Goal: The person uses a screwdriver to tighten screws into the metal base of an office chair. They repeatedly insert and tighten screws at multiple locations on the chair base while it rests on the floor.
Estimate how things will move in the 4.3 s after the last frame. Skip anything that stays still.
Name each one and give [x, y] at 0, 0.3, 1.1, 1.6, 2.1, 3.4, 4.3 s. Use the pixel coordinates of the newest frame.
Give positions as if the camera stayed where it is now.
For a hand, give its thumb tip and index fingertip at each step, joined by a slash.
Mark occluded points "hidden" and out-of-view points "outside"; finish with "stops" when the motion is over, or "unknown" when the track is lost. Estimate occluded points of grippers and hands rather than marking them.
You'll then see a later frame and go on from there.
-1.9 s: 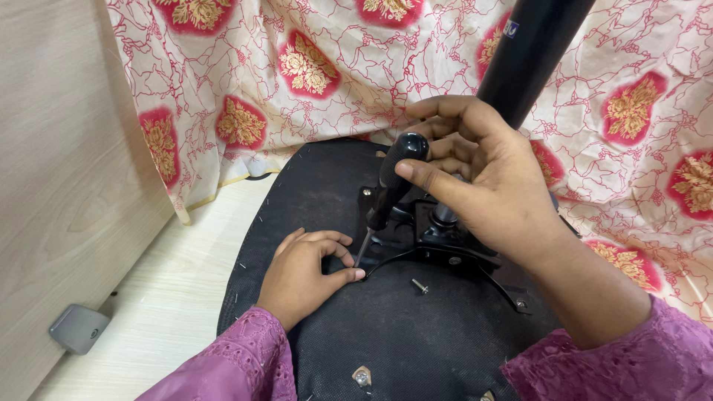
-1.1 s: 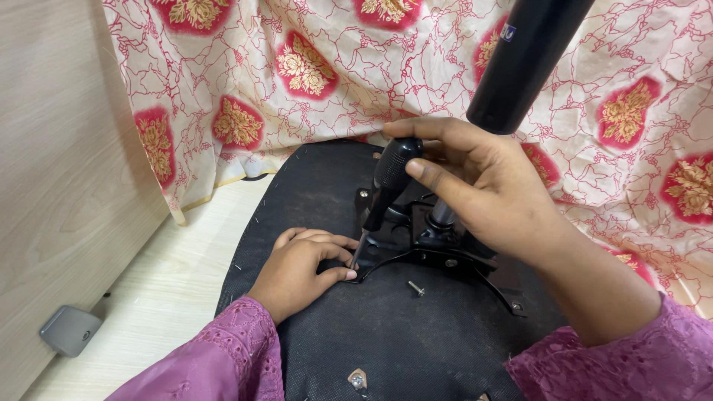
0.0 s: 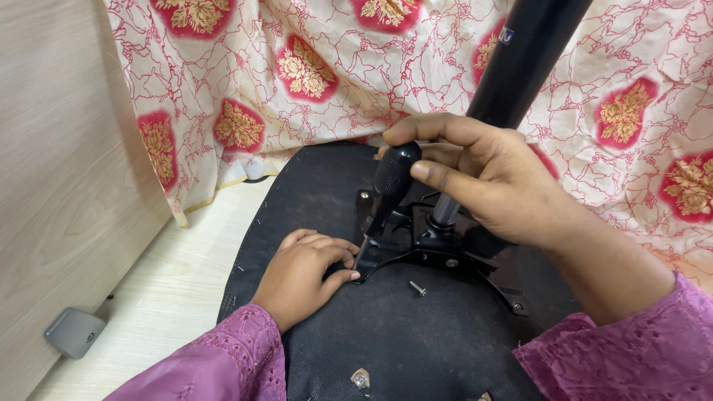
right hand: [419, 170]/[393, 138] [411, 179]/[405, 139] [413, 183]/[396, 136] [407, 182]/[397, 149] [403, 177]/[388, 140] [408, 173]/[399, 143] [413, 165]/[394, 143]

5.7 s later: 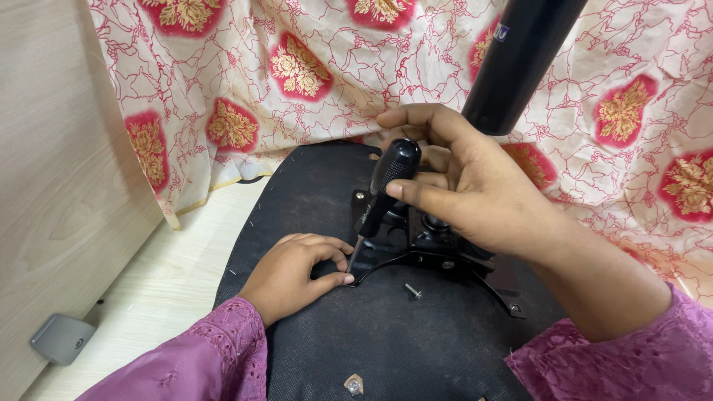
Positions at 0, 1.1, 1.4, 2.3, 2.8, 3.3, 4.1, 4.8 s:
right hand: [397, 194]/[382, 125] [393, 185]/[363, 142] [399, 175]/[380, 142] [410, 170]/[393, 133] [403, 183]/[397, 127] [406, 178]/[393, 128] [392, 182]/[384, 137] [376, 185]/[376, 137]

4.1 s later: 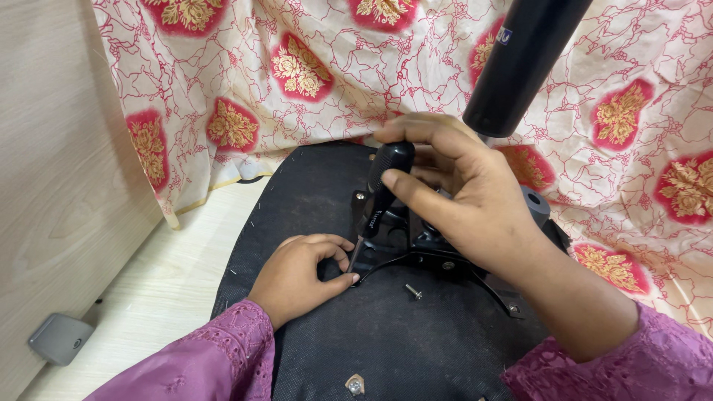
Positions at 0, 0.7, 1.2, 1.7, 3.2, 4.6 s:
right hand: [395, 184]/[387, 139] [378, 188]/[378, 139] [392, 173]/[385, 140] [394, 176]/[380, 129] [407, 180]/[376, 141] [414, 176]/[393, 130]

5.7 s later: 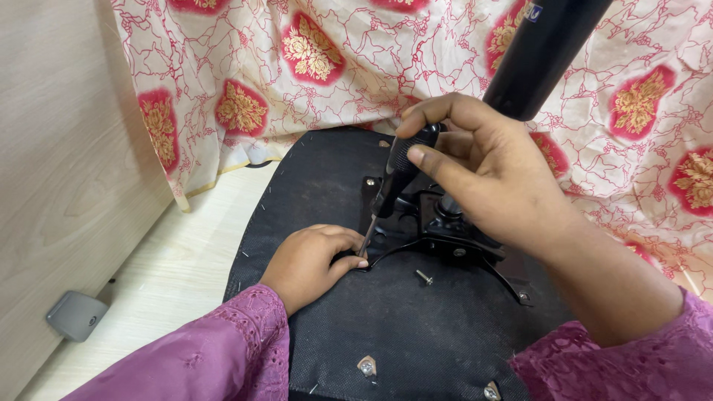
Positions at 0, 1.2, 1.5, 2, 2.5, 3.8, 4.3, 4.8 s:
black-handled screwdriver: [393, 186] [387, 187] [408, 189] [397, 184] [399, 181] [417, 192] [407, 187] [408, 179]
right hand: [413, 158]/[404, 129] [412, 166]/[385, 127] [420, 166]/[418, 130] [414, 157]/[394, 116] [402, 161]/[410, 113] [417, 139]/[418, 139] [422, 170]/[434, 129] [438, 146]/[422, 107]

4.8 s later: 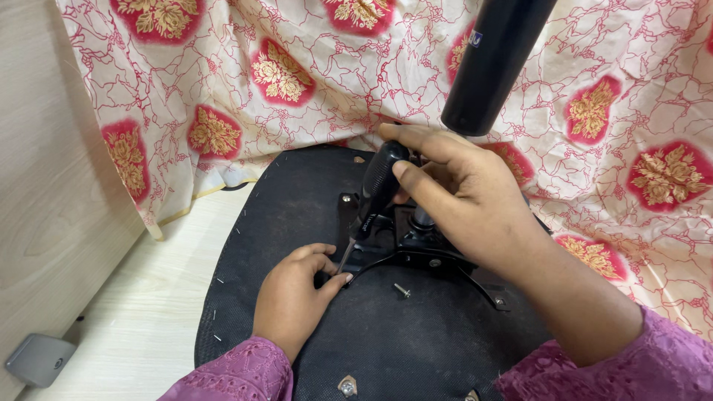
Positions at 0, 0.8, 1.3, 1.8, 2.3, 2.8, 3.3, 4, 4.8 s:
left hand: [345, 279]/[333, 274] [348, 279]/[344, 257] [342, 275]/[357, 255] [350, 276]/[346, 250] [345, 275]/[345, 264] stops
right hand: [397, 169]/[381, 132] [397, 154]/[383, 142] [391, 161]/[373, 154] [375, 175]/[362, 139] [383, 169]/[365, 130] [398, 161]/[374, 157] [371, 161]/[363, 144] [359, 168]/[359, 145] [373, 176]/[377, 146]

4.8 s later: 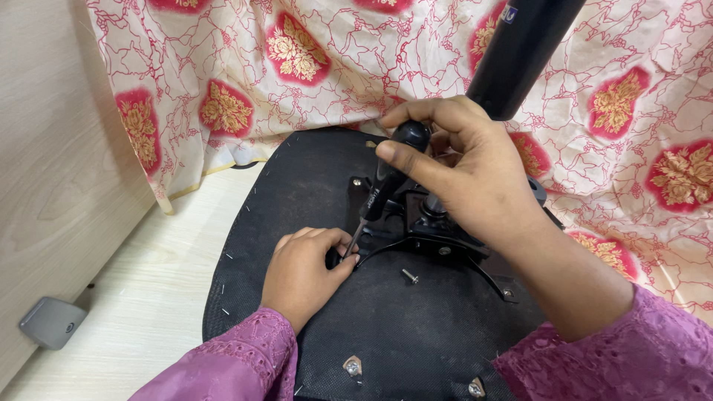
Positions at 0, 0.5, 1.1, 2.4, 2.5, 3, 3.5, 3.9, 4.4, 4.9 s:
black-handled screwdriver: [384, 186] [380, 185] [384, 185] [388, 180] [380, 180] [373, 177] [377, 185] [370, 178] [389, 165] [402, 178]
left hand: [354, 257]/[351, 251] [355, 261]/[348, 253] [355, 262]/[345, 258] [413, 183]/[385, 140] [411, 178]/[377, 137] [385, 195]/[376, 162] [361, 233]/[369, 225] [358, 233]/[365, 223] [364, 251]/[370, 236] [347, 264]/[354, 249]
right hand: [386, 155]/[391, 124] [386, 159]/[386, 120] [395, 158]/[390, 121] [406, 132]/[395, 110] [406, 140]/[392, 102] [394, 168]/[396, 103] [363, 197]/[408, 141] [377, 191]/[390, 135] [412, 151]/[451, 65] [411, 164]/[438, 97]

